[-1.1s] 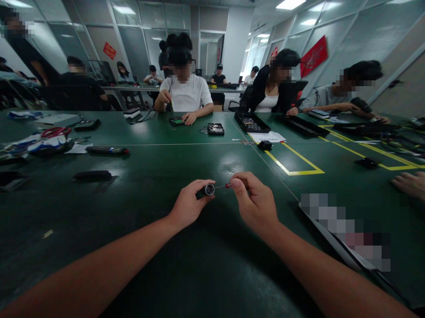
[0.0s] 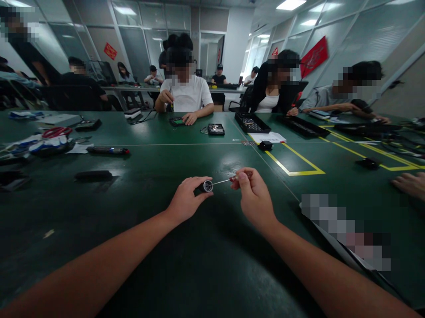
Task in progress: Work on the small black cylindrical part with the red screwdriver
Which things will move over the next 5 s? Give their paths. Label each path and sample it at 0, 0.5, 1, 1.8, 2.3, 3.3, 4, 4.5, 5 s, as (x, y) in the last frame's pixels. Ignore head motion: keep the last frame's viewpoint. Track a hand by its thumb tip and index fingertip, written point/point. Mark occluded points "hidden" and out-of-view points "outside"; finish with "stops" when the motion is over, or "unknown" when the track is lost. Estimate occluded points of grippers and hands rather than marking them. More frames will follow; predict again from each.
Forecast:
right hand: (240, 172)/(235, 176) (234, 179)/(229, 176) (235, 179)/(229, 176) (243, 170)/(237, 175) (239, 172)/(234, 176) (235, 179)/(229, 174) (233, 177)/(226, 183) (233, 178)/(228, 179) (241, 168)/(238, 176)

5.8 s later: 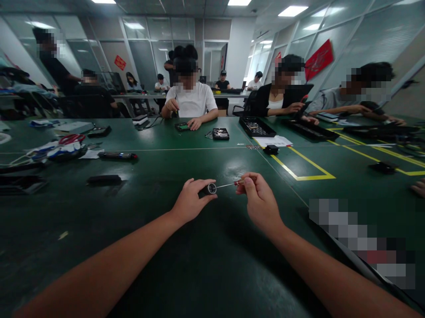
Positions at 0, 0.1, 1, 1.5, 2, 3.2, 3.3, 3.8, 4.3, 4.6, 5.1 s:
red screwdriver: (236, 183) (236, 183) (235, 183) (235, 183) (234, 191) (232, 185) (235, 185) (239, 182) (236, 183) (237, 185) (242, 184)
right hand: (245, 177)/(240, 179) (245, 177)/(240, 179) (244, 178)/(239, 179) (244, 179)/(239, 180) (243, 180)/(232, 190) (240, 182)/(234, 182) (242, 179)/(238, 181) (246, 174)/(243, 179) (242, 175)/(240, 179) (247, 174)/(239, 180) (246, 172)/(245, 180)

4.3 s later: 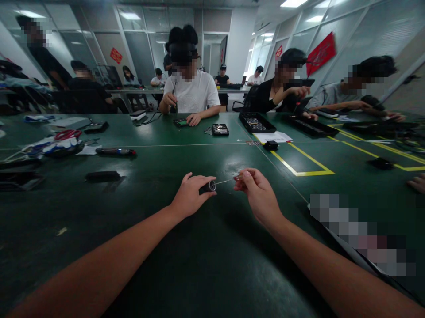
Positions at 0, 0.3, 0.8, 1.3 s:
red screwdriver: (236, 178) (237, 181) (242, 179) (245, 172)
small round silver end cap: (212, 185) (214, 186) (211, 184) (222, 188)
right hand: (243, 170)/(240, 175) (247, 170)/(239, 176) (246, 167)/(245, 176) (252, 165)/(249, 168)

